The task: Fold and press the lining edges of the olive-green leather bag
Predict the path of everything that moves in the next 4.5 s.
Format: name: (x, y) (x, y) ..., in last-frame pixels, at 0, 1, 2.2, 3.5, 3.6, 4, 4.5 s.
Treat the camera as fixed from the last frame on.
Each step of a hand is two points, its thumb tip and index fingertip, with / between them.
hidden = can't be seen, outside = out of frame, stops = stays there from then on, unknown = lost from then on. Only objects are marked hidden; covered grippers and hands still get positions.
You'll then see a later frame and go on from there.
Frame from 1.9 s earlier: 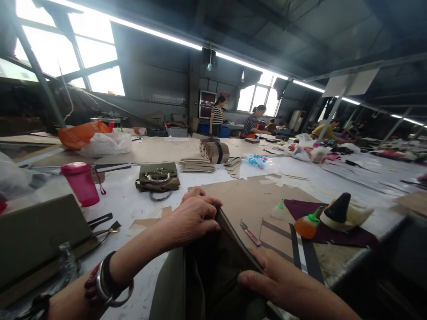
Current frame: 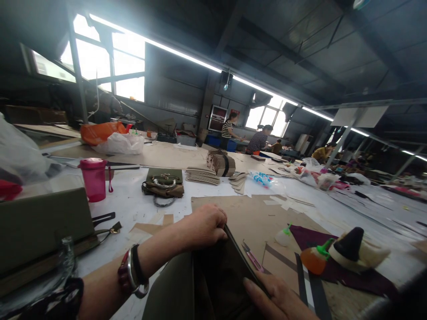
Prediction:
olive-green leather bag with dark lining: (204, 284) (212, 281) (198, 277) (201, 275) (202, 275) (204, 268) (202, 260)
left hand: (225, 237)/(219, 239) (226, 231)/(224, 236) (209, 225)/(209, 230) (208, 222)/(208, 224) (210, 221)/(210, 223) (207, 217)/(203, 220) (196, 222)/(192, 222)
right hand: (245, 279)/(240, 296) (237, 254)/(251, 280) (222, 245)/(228, 263) (234, 265)/(221, 256) (237, 267)/(224, 259) (239, 250)/(231, 249) (233, 245)/(223, 241)

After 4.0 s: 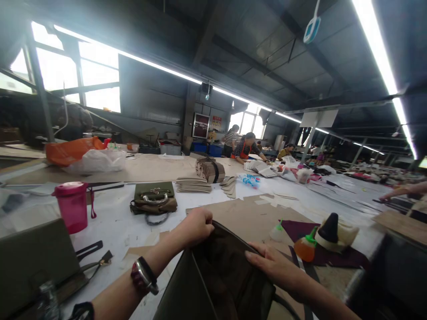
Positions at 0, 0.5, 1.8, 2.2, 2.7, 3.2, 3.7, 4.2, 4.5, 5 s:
olive-green leather bag with dark lining: (215, 280) (213, 271) (215, 273) (214, 272) (210, 273) (209, 272) (208, 270) (210, 274) (209, 274) (208, 269)
left hand: (210, 229)/(208, 231) (201, 235)/(197, 236) (205, 227)/(199, 228) (202, 226)/(197, 228) (202, 229)/(193, 232) (199, 231)/(192, 234) (197, 236)/(199, 241) (191, 234)/(192, 242) (189, 232)/(188, 240) (192, 230)/(190, 238)
right hand: (245, 254)/(236, 255) (239, 251)/(229, 249) (240, 250)/(231, 256) (233, 247)/(232, 255) (223, 243)/(229, 254) (218, 241)/(228, 253) (208, 235)/(212, 245) (205, 238)/(208, 248) (203, 238)/(206, 249) (205, 235)/(199, 239)

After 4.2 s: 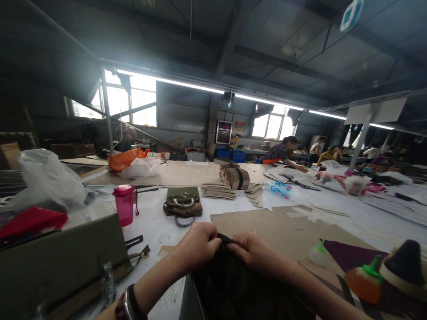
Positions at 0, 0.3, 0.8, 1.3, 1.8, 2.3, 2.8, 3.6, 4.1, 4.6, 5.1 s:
olive-green leather bag with dark lining: (237, 286) (235, 286) (234, 280) (231, 270) (246, 306) outside outside outside (208, 319) (204, 307) (200, 299)
left hand: (217, 240)/(217, 249) (215, 239)/(214, 247) (218, 236)/(216, 244) (220, 236)/(218, 245) (234, 252)/(228, 231) outside outside outside/(162, 313) (164, 304)/(174, 278) (166, 288)/(170, 274) (167, 286)/(170, 273)
right hand: (230, 246)/(234, 258) (229, 247)/(232, 259) (230, 244)/(225, 247) (230, 243)/(230, 250) (237, 233)/(237, 243) (238, 235)/(243, 237) (254, 241)/(257, 252) (199, 308)/(200, 315) (195, 281)/(194, 285) (195, 277)/(196, 277) (193, 259)/(195, 261)

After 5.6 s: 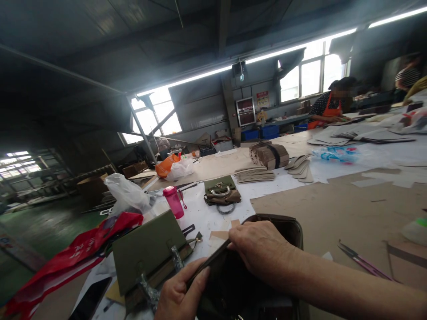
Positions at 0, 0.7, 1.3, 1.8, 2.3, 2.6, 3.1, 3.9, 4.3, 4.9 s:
olive-green leather bag with dark lining: (247, 283) (251, 287) (254, 289) (256, 289) (254, 291) (254, 287) (267, 282) (270, 272) (266, 265) (257, 263)
right hand: (232, 244)/(236, 247) (239, 244)/(233, 245) (237, 248)/(231, 246) (241, 250)/(235, 248) (240, 249)/(241, 253) (243, 246)/(247, 252) (255, 230)/(260, 235) (257, 229)/(256, 224) (255, 229)/(253, 232) (264, 232)/(258, 230)

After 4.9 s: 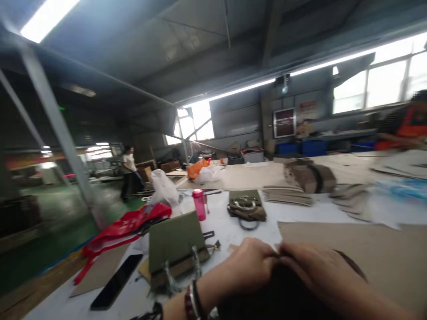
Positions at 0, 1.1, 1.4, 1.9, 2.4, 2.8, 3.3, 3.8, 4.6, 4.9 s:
olive-green leather bag with dark lining: (280, 295) outside outside outside outside (322, 308) (329, 318) (329, 309) (327, 299) (330, 297)
left hand: (279, 262)/(286, 271) (284, 271)/(287, 289) (298, 274)/(301, 282) (298, 264)/(315, 274) (290, 253)/(304, 263) (293, 252)/(307, 263) (294, 254)/(307, 266) (302, 251)/(306, 261) (302, 249)/(304, 263) (305, 247)/(313, 258)
right hand: (292, 264)/(285, 260) (301, 261)/(297, 263) (301, 262)/(298, 264) (346, 286)/(330, 261) (340, 276)/(326, 265) (346, 275)/(333, 271) (337, 261)/(341, 267) (338, 258)/(336, 252) (334, 260)/(330, 263) (339, 263)/(337, 267)

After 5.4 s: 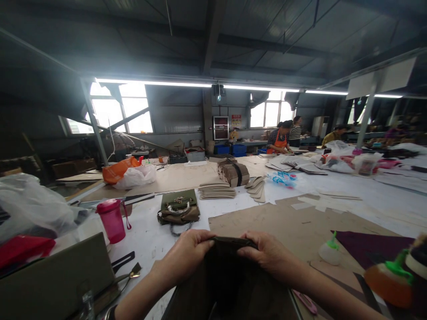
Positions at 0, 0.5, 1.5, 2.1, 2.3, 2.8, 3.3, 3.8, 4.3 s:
olive-green leather bag with dark lining: (230, 284) (229, 278) (230, 281) outside outside outside outside outside outside
left hand: (215, 243)/(226, 243) (214, 240)/(224, 242) (220, 247)/(227, 251) (211, 286)/(201, 306) (214, 286)/(202, 308) (213, 285)/(213, 300) (208, 281)/(210, 297) (203, 287)/(203, 307) (235, 290)/(234, 307)
right hand: (240, 251)/(240, 252) (240, 252)/(238, 256) (240, 244)/(248, 255) (243, 300)/(240, 299) (255, 306)/(246, 294) (257, 293)/(263, 311) (240, 287)/(225, 284) (237, 287)/(228, 285) (265, 290)/(256, 288)

